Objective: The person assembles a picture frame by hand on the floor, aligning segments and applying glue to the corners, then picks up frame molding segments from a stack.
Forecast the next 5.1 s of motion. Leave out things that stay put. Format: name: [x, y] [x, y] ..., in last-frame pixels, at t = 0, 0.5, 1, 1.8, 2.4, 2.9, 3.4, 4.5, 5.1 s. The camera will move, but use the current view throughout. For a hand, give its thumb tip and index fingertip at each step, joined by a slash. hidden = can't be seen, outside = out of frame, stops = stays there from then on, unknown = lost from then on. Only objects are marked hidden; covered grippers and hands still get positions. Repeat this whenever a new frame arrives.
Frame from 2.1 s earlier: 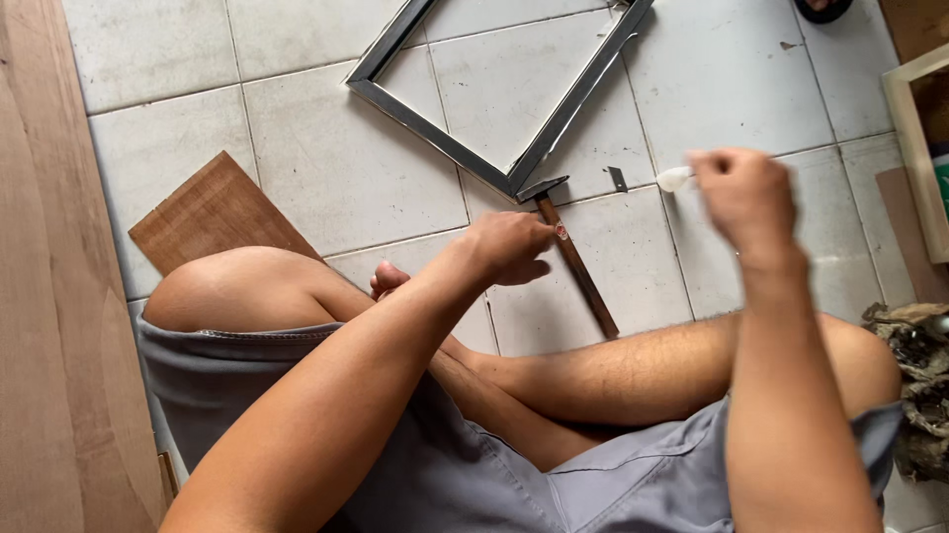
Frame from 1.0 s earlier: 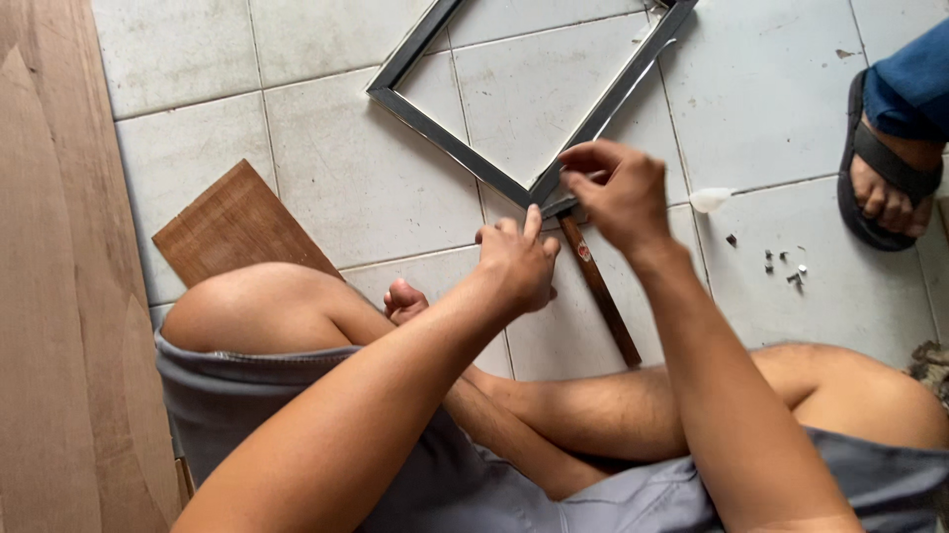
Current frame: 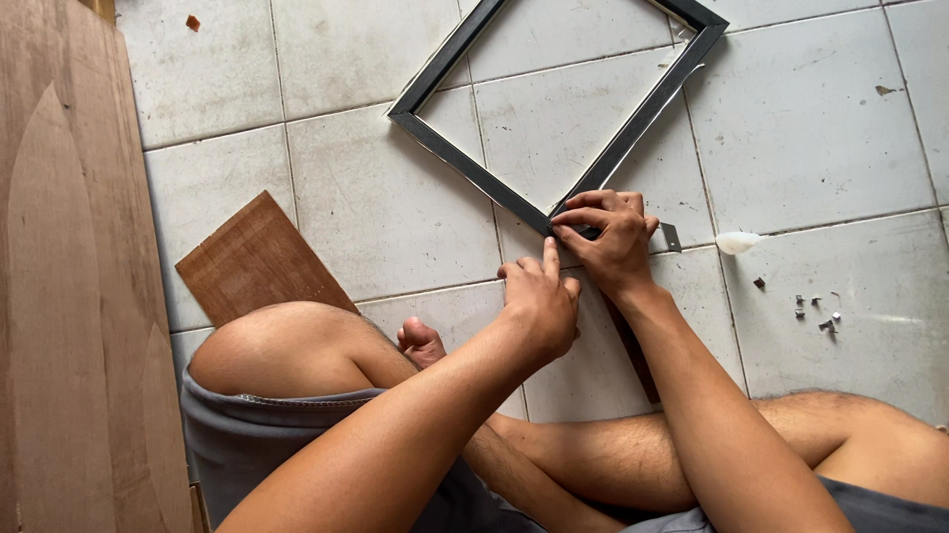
dark grey picture frame: [556, 77] [556, 77] [556, 77] [556, 77] [556, 77] [556, 77] [556, 77] [529, 152] [564, 98]
wooden-handled hammer: [623, 329] [623, 329] [624, 265] [582, 278] [581, 273] [580, 272] [658, 312] [651, 295] [651, 295]
left hand: [577, 331]/[562, 286] [566, 328]/[553, 290] [566, 325]/[544, 289] [577, 349]/[545, 292] [582, 351]/[547, 292] [582, 351]/[547, 293] [575, 297]/[560, 262] [396, 225]/[400, 190] [573, 198]/[562, 195]
right hand: [559, 229]/[554, 222] [604, 305]/[635, 292] [613, 271]/[629, 242] [582, 287]/[564, 235] [582, 287]/[566, 228] [585, 288]/[569, 230] [643, 262]/[644, 303] [718, 215]/[690, 234] [598, 230]/[560, 242]

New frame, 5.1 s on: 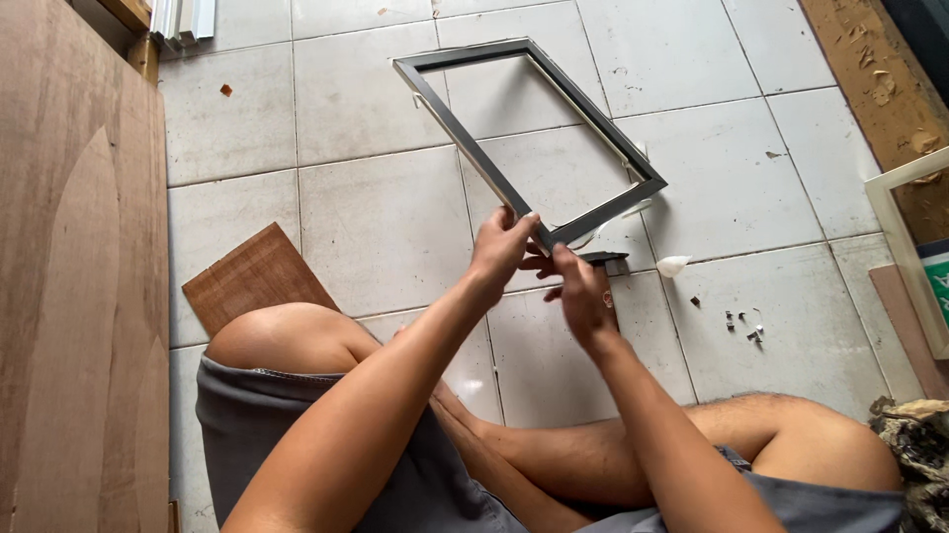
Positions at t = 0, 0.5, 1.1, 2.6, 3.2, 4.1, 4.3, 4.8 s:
left hand: [538, 215]/[530, 218] [522, 219]/[512, 238] [513, 231]/[513, 249] [556, 364]/[573, 351] [554, 364]/[573, 351] [531, 320]/[518, 279] [536, 339]/[529, 283] [534, 315]/[527, 264]
right hand: [557, 233]/[530, 254] [494, 309]/[500, 317] [543, 258]/[532, 268] [684, 337]/[674, 348] [675, 341]/[670, 342] [685, 314]/[691, 319] [618, 286]/[615, 281] [554, 246]/[548, 237]

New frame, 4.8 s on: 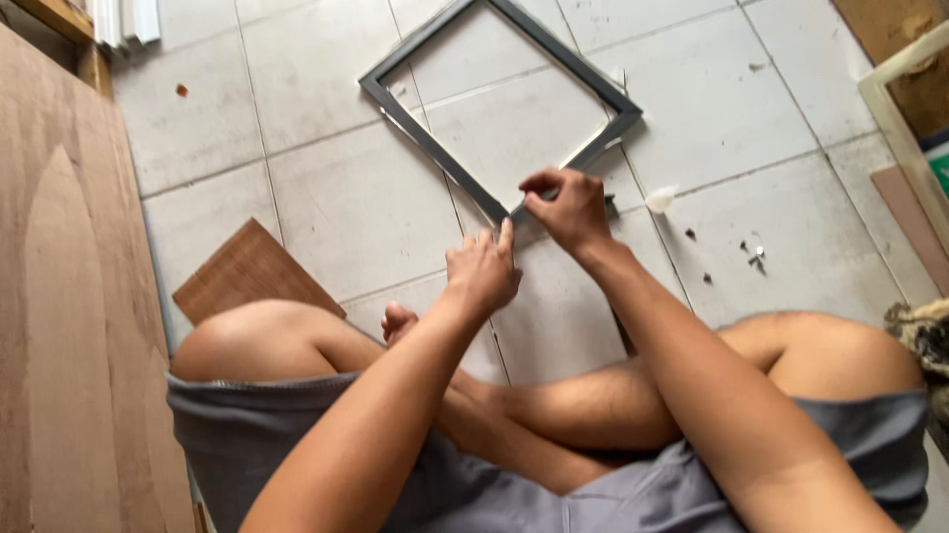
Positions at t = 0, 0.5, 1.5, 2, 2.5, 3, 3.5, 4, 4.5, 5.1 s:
wooden-handled hammer: [618, 303] [618, 303] [600, 234] [544, 214] [541, 223] [536, 223] [537, 225] [594, 286] [594, 286] hidden
small metal V-nail: hidden hidden hidden hidden hidden hidden hidden hidden [689, 233] [511, 197]
left hand: [520, 272]/[506, 222] [517, 271]/[509, 218] [517, 266]/[508, 213] [513, 265]/[509, 217] [515, 268]/[507, 217] [514, 268]/[507, 216] [514, 270]/[507, 217] [582, 297]/[614, 249] [541, 276]/[538, 218] [542, 278]/[528, 224]
right hand: [527, 196]/[520, 187] [521, 204]/[508, 178] [589, 244]/[612, 242] [546, 236]/[532, 192] [541, 243]/[523, 197] [542, 247]/[523, 203] [538, 248]/[525, 204] [740, 222]/[735, 220] [689, 248]/[694, 241] [515, 198]/[514, 194]

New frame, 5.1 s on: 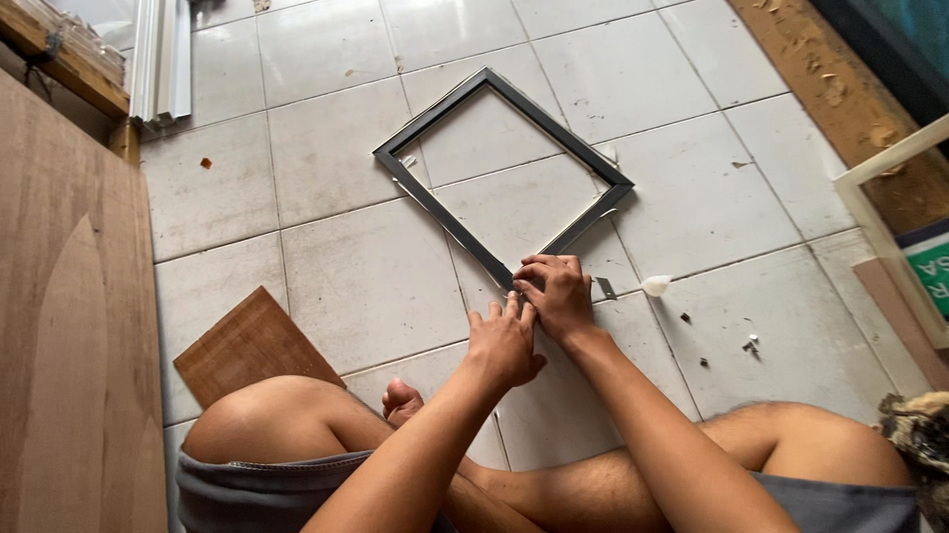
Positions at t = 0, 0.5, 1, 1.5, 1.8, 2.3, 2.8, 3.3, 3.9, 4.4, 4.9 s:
dark grey picture frame: [503, 173] [503, 173] [503, 173] [503, 173] [503, 173] [503, 173] [503, 173] [503, 173] [483, 210] [514, 192] [503, 174]
wooden-handled hammer: hidden hidden [568, 335] [554, 304] [538, 304] [540, 301] [543, 303] [561, 305] [556, 415] stops
left hand: [543, 361]/[530, 305] [540, 365]/[529, 307] [532, 372]/[528, 306] [540, 366]/[521, 322] [541, 374]/[514, 338] [533, 393]/[508, 346] [533, 394]/[511, 346] [533, 364]/[514, 346] [503, 305]/[508, 286] [473, 262]/[447, 236] [496, 246]/[490, 257]
right hand: [518, 281]/[517, 277] [517, 283]/[517, 278] [560, 362]/[585, 342] [556, 325]/[546, 279] [538, 323]/[525, 279] [536, 321]/[522, 275] [540, 326]/[524, 282] [555, 321]/[561, 328] [587, 294]/[579, 307] [569, 263]/[564, 292] [523, 303]/[528, 303]

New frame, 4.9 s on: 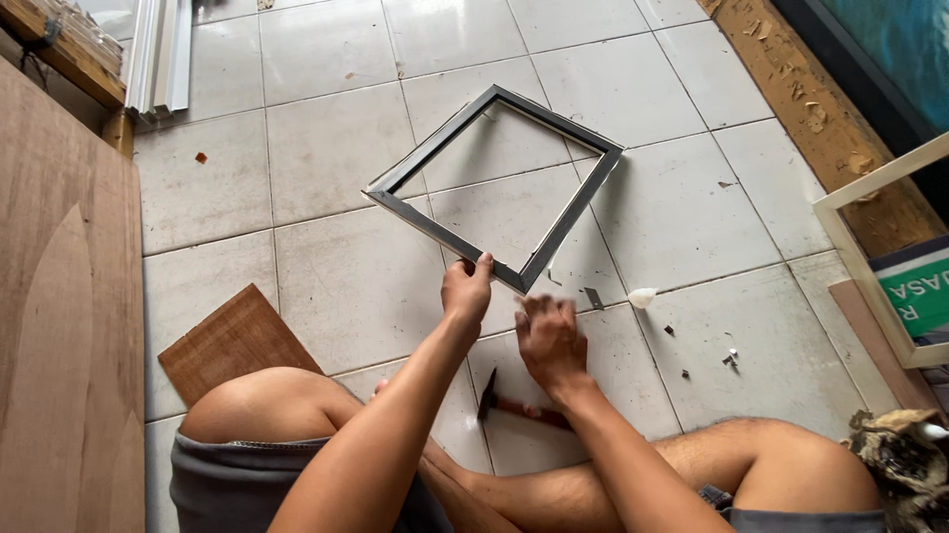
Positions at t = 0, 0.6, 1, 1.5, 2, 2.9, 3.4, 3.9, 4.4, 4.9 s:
left hand: [491, 254]/[484, 264] [483, 264]/[477, 276] [480, 270]/[472, 288] [487, 271]/[474, 282] [646, 406]/[651, 368] [601, 414]/[621, 371] outside outside [791, 369]/[789, 352] [692, 397]/[710, 356]
right hand: [515, 311]/[519, 311] [556, 266]/[572, 262] [510, 281]/[501, 303] [532, 279]/[521, 301] [716, 361]/[715, 357] [745, 355]/[737, 350] outside outside [930, 413]/[931, 404] [774, 351]/[762, 343]

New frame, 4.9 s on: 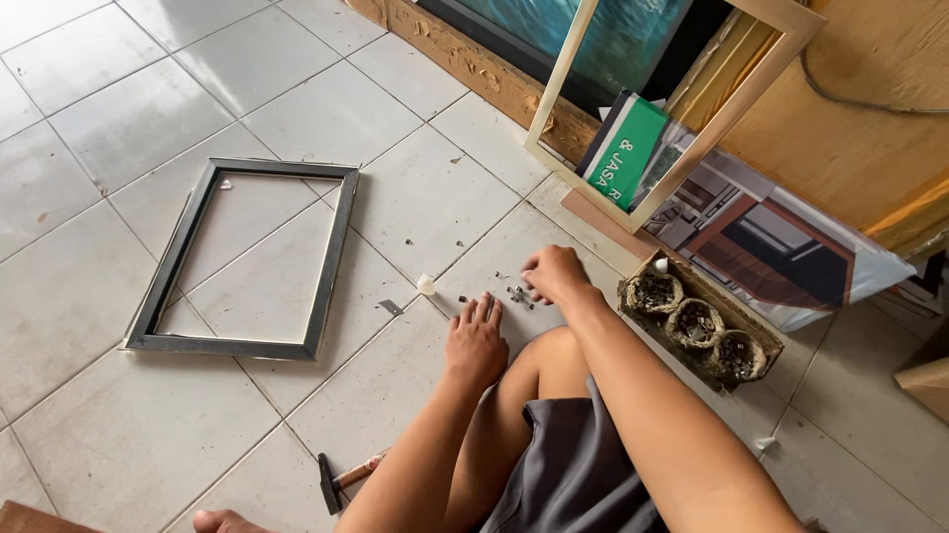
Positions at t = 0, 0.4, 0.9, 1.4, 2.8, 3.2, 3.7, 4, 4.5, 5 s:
small metal V-nail: hidden hidden [299, 319] [302, 343] [295, 332] [293, 323] [296, 341] stops
left hand: [501, 346]/[497, 305] [503, 355]/[501, 316] [325, 421]/[307, 389] [364, 408]/[342, 378] [369, 417]/[344, 375] [363, 410]/[344, 372] [366, 405]/[344, 377] [368, 403]/[344, 375] [357, 420]/[341, 378] [357, 418]/[340, 376]
right hand: [528, 277]/[520, 275] [532, 305]/[535, 311] [310, 321]/[298, 317] [306, 341]/[291, 339] [294, 335]/[292, 327] [295, 323]/[291, 322] [300, 339]/[296, 336] stops

